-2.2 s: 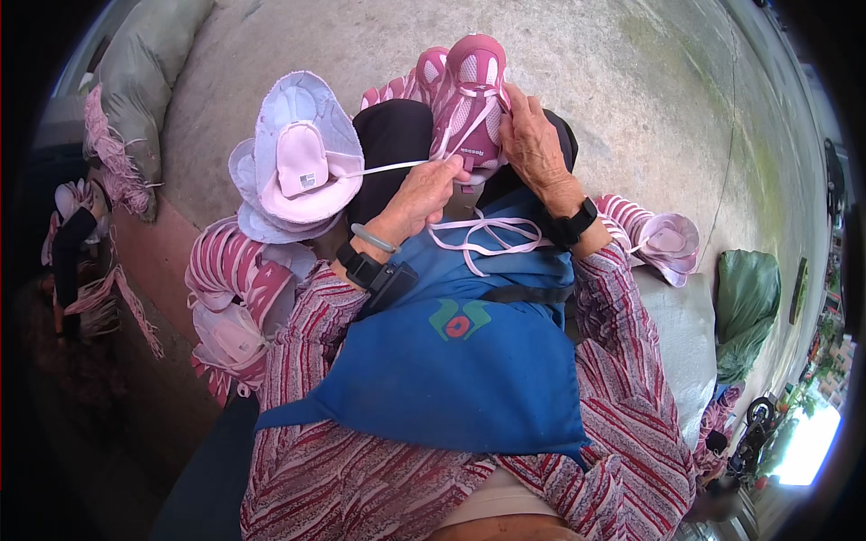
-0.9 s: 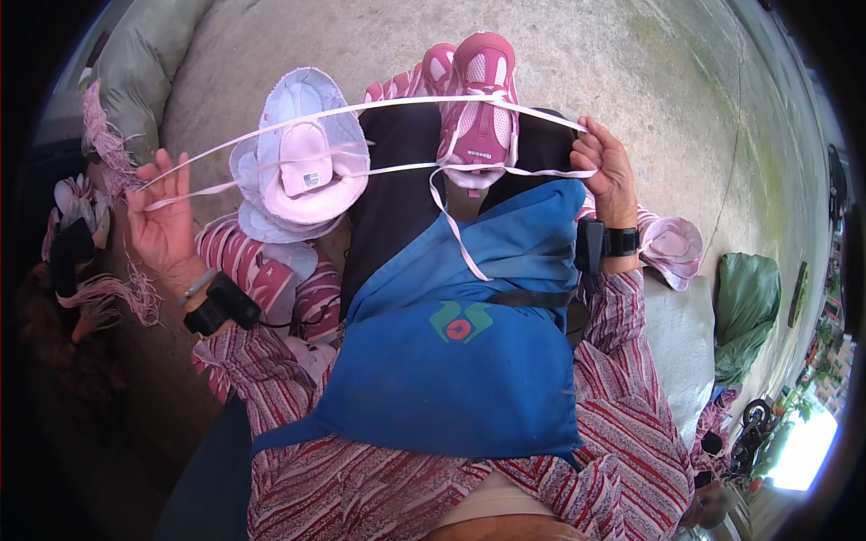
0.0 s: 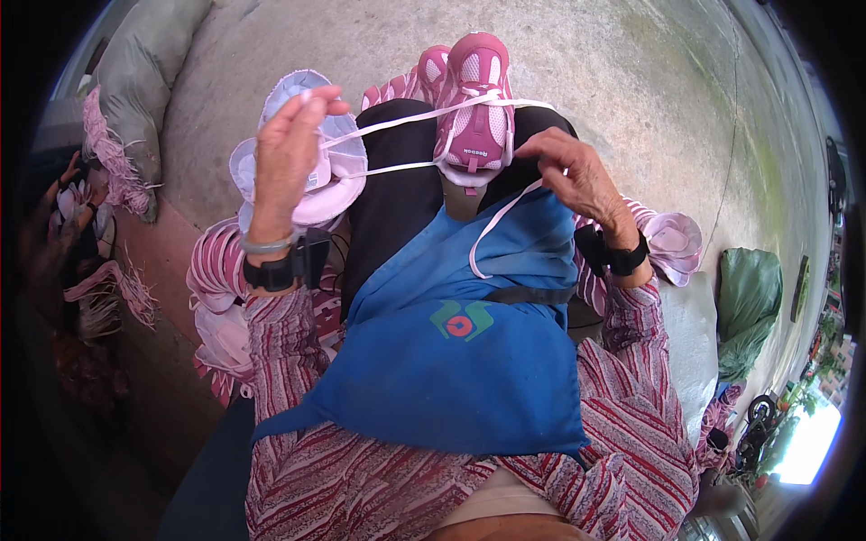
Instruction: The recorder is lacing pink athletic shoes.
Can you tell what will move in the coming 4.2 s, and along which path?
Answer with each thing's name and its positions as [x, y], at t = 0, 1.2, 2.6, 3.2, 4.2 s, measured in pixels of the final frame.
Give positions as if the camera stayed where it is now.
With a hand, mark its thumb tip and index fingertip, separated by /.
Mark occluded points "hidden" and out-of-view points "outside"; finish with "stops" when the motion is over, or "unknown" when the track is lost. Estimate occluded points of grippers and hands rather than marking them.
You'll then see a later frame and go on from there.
light pink shoelace: [482, 99] [461, 101] [473, 96] [474, 99] [464, 92]
left hand: [320, 100]/[339, 93] [86, 237]/[85, 202] [446, 94]/[438, 94] [443, 93]/[433, 92] [444, 117]/[437, 88]
right hand: [552, 169]/[526, 152] [561, 181]/[563, 170] [513, 102]/[512, 100] [518, 106]/[519, 101] [491, 98]/[497, 94]

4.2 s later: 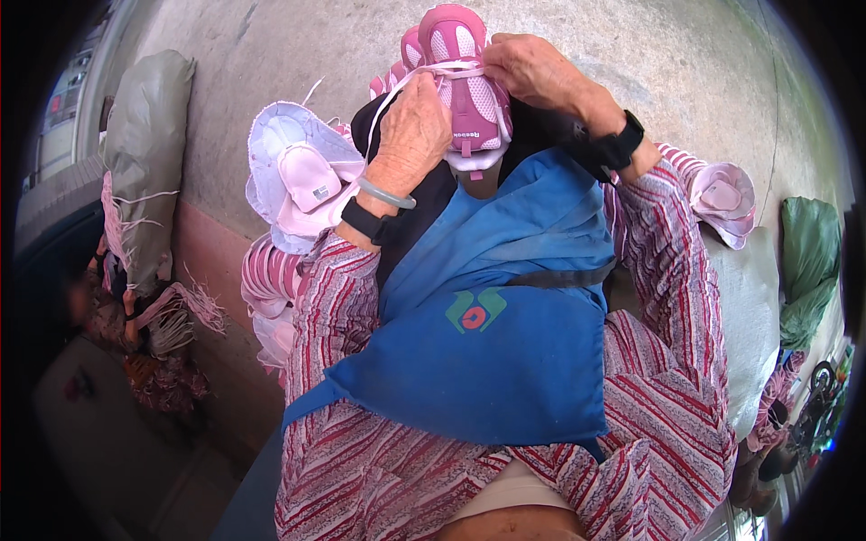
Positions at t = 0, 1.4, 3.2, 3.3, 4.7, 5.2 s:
light pink shoelace: [457, 69] [460, 73] [486, 162] [483, 175] [479, 121] [465, 136]
left hand: [444, 98]/[429, 71] [490, 90]/[483, 83] [489, 87]/[517, 99] [494, 98]/[521, 117] [470, 121]/[495, 136] [445, 132]/[489, 161]
right hand: [486, 68]/[493, 63] [501, 92]/[500, 72] [612, 413]/[588, 386] [607, 386]/[582, 356] [507, 146]/[505, 136] [478, 198]/[478, 183]

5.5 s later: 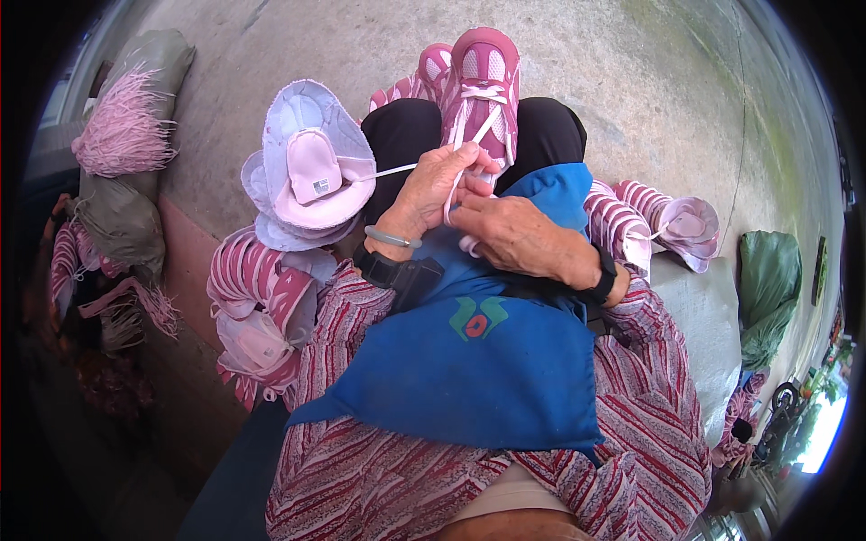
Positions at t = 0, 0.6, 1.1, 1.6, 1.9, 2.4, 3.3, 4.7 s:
light pink shoelace: [468, 141] [457, 139] [451, 144] [487, 142] [486, 107] [482, 108] [480, 106] [492, 105]
left hand: [473, 143]/[489, 160] [437, 149]/[449, 179] [454, 167]/[453, 172] [470, 191]/[474, 220] [242, 181]/[263, 180] [114, 286]/[113, 275] [438, 116]/[433, 120] [444, 104]/[448, 104]
right hand: [481, 238]/[468, 218] [499, 104]/[503, 97] [504, 135]/[504, 144] [519, 148]/[483, 142] [575, 121]/[567, 136] [599, 131]/[591, 136] [535, 134]/[521, 116] [530, 250]/[519, 234]

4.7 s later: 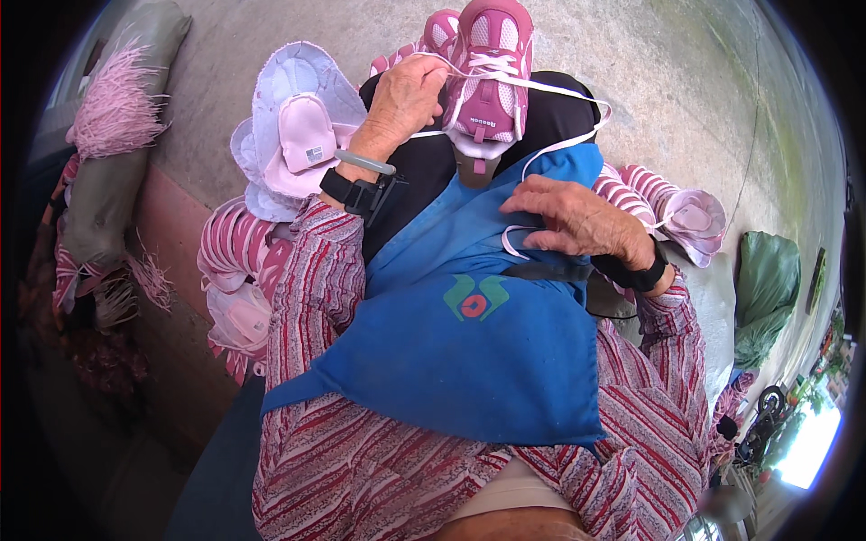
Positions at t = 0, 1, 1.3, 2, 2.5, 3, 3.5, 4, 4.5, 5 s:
light pink shoelace: [492, 76] [496, 76] [498, 76] [487, 75] [491, 75] [481, 72] [485, 70] [472, 68] [470, 59] [484, 56]
left hand: [441, 72]/[445, 73] [456, 64]/[454, 50] [453, 66]/[449, 56] [458, 70]/[451, 70] [462, 96]/[452, 73] [446, 86]/[454, 73] [496, 115]/[494, 106] [489, 99]/[481, 94] [484, 87]/[480, 80] [500, 82]/[491, 79]
right hand: [528, 232]/[517, 215] [522, 234]/[513, 224] [521, 225]/[519, 219] [524, 100]/[521, 103] [532, 81]/[530, 75] [524, 75]/[524, 77] [516, 77]/[521, 81] [507, 78]/[513, 81] [499, 83]/[510, 82] [505, 102]/[508, 85]

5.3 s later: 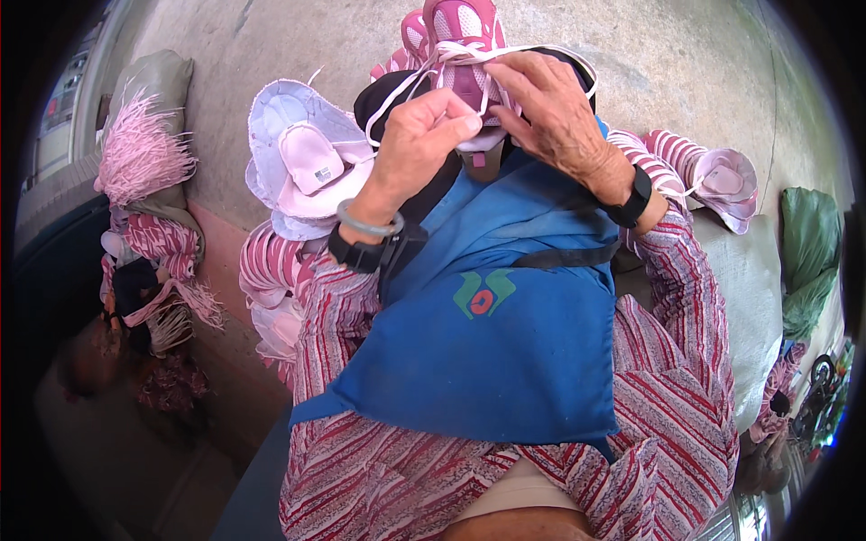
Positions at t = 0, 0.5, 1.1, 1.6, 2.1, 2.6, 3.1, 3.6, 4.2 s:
pink athletic shoe upper: [468, 70] [446, 82] [446, 82] [466, 76] [466, 73] [473, 76] [468, 76] [455, 77] [455, 77]
light pink shoelace: [468, 57] [434, 143] [477, 153] [490, 146] [501, 157] [514, 95] [521, 97] [493, 99] [462, 108]
left hand: [476, 122]/[475, 128] [433, 100]/[487, 139] [499, 222]/[494, 240] [511, 190]/[506, 213] [533, 213]/[519, 230] [466, 62]/[449, 63] [463, 66]/[449, 65] [490, 99]/[491, 113] [420, 117]/[439, 132]
right hand: [506, 110]/[489, 69] [370, 369]/[376, 349] [516, 121]/[512, 126] [492, 68]/[484, 80] [479, 102]/[467, 122] [522, 103]/[514, 119] [533, 112]/[533, 130] [480, 161]/[485, 161] [553, 64]/[543, 78]

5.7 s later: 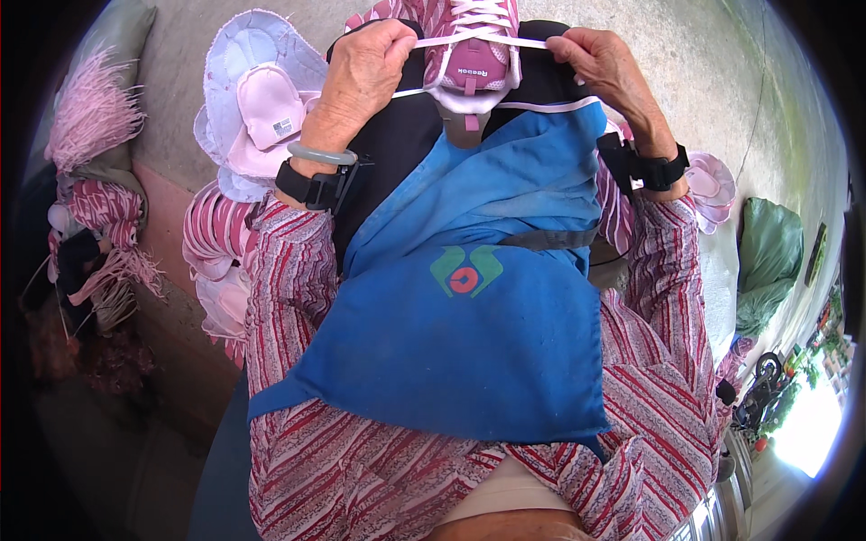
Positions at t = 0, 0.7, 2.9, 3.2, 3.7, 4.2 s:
pink athletic shoe upper: [475, 41] [475, 41] [475, 41] [475, 41] [460, 34] [462, 24]
left hand: [415, 39]/[413, 37] [435, 91]/[435, 86] [426, 60]/[431, 57] [427, 42]/[423, 38] [433, 32]/[428, 30] [445, 22]/[441, 21]
right hand: [553, 39]/[559, 51] [563, 111]/[562, 100] [557, 72]/[542, 65] [548, 84]/[530, 70] [504, 89]/[502, 92] [513, 76]/[511, 67]

